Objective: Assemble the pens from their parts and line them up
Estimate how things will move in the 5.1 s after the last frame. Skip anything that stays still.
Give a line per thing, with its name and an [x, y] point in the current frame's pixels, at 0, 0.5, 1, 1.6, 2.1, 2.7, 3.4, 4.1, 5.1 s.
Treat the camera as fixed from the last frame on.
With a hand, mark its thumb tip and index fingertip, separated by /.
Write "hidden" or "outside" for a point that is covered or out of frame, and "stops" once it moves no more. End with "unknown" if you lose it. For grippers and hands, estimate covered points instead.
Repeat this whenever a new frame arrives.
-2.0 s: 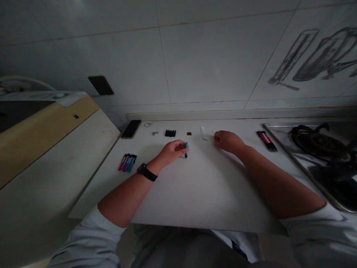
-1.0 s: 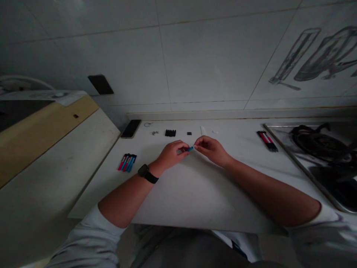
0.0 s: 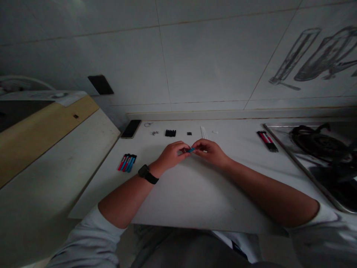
blue pen barrel with black clicker: [189, 150] [196, 140] [207, 151] [206, 153] stops
black pen grip: hidden hidden hidden hidden hidden [176, 134] [178, 139] [199, 139] [195, 143]
left hand: [189, 154]/[190, 151] [185, 151]/[187, 147] [183, 149]/[185, 146] [157, 135]/[159, 129] [154, 138]/[154, 133] [157, 140]/[159, 139] [169, 141]/[170, 140] [190, 144]/[190, 144] [189, 146]/[187, 144]
right hand: [193, 152]/[193, 149] [202, 136]/[204, 135] [203, 152]/[200, 152] [202, 155]/[200, 154] [192, 141]/[190, 139] [182, 135]/[176, 134] [181, 139]/[179, 139] [202, 141]/[200, 138] [200, 144]/[196, 143]

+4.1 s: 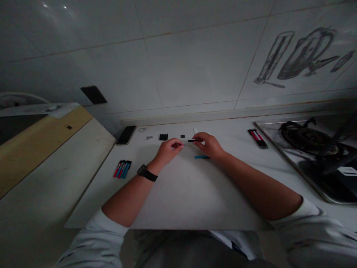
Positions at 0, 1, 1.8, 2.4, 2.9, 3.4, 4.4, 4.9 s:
black pen grip: [192, 141] [188, 145] [187, 146] [187, 146] [188, 146] [188, 148] [180, 141] [180, 140]
right hand: [194, 142]/[193, 140] [192, 146]/[189, 145] [190, 148]/[189, 144] [191, 149]/[190, 145] [191, 149]/[190, 147] [191, 149]/[191, 149] [190, 138]/[186, 135] [190, 137]/[187, 137]

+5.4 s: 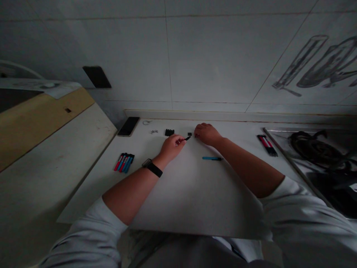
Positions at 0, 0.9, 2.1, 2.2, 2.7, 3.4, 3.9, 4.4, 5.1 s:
black pen grip: [187, 138] [193, 144] [190, 142] [191, 143] [191, 144] [192, 144] [192, 145] [194, 146] [195, 146]
small pen spring: [195, 136] [199, 143] hidden hidden hidden hidden hidden hidden hidden
left hand: [185, 142]/[185, 141] [190, 147]/[190, 145] [187, 146]/[189, 144] [188, 147]/[189, 145] [188, 147]/[189, 146] [189, 148]/[190, 147] [189, 148]/[190, 147] [191, 149]/[192, 148] [192, 150]/[193, 149]
right hand: [196, 135]/[196, 137] [201, 143]/[199, 143] [214, 138]/[209, 135] [212, 141]/[207, 138] [211, 141]/[211, 141] [224, 148]/[222, 146] [218, 147]/[214, 146] [206, 138]/[207, 139] [200, 144]/[200, 143]

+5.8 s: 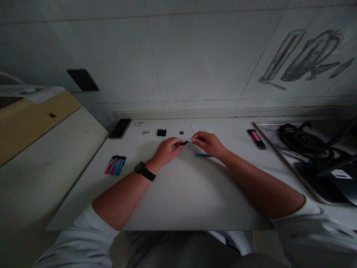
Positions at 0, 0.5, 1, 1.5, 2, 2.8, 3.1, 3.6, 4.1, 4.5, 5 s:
blue pen barrel with black clicker: [203, 156] [198, 156] [205, 136] [203, 137] [202, 142] [196, 145] stops
right hand: [192, 140]/[192, 141] [200, 159]/[200, 158] [201, 138]/[201, 137] [200, 140]/[200, 139] [198, 143]/[197, 143] [194, 146]/[193, 146] stops

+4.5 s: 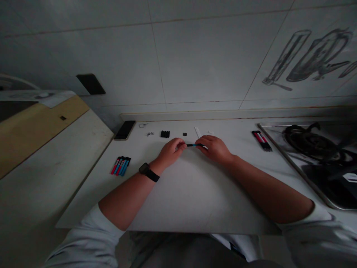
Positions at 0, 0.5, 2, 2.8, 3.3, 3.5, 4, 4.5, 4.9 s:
blue pen barrel with black clicker: [199, 145] [199, 145] [199, 146] [199, 145] [211, 132] [213, 131] [214, 130] [214, 130] [235, 115]
black pen grip: [190, 145] [189, 145] [189, 147] [188, 145] [207, 141] [212, 141] [213, 142] [213, 141] [229, 126]
silver pen tip: hidden hidden hidden hidden [205, 147] [211, 147] [212, 148] [211, 147] [226, 132]
right hand: [197, 146]/[195, 146] [197, 146]/[195, 146] [197, 147]/[195, 147] [198, 147]/[195, 145] [213, 126]/[212, 123] [214, 126]/[216, 121] [215, 125]/[216, 120] [215, 125]/[216, 120] [238, 107]/[239, 101]

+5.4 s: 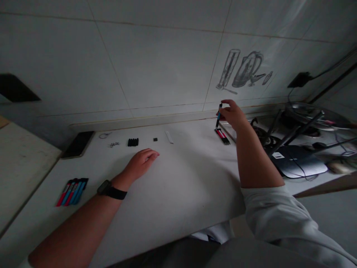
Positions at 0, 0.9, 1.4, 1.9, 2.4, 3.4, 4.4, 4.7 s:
blue pen barrel with black clicker: [219, 114] [218, 137] [218, 138] [218, 137] [219, 137] [218, 136] [215, 135] [215, 135]
black pen grip: [218, 124] [223, 143] [222, 144] [223, 143] [223, 142] [223, 142] stops
left hand: [157, 155]/[159, 158] [157, 155]/[159, 158] [157, 156]/[159, 158] [157, 156]/[159, 159] [158, 156]/[159, 158] [157, 155]/[159, 158] [158, 158]/[161, 158] [144, 154]/[143, 153]
right hand: [216, 109]/[220, 103] [216, 132]/[213, 130] [215, 133]/[214, 129] [215, 132]/[213, 129] [216, 132]/[214, 128] [216, 132]/[218, 128] [168, 153]/[169, 154] [168, 153]/[169, 154]

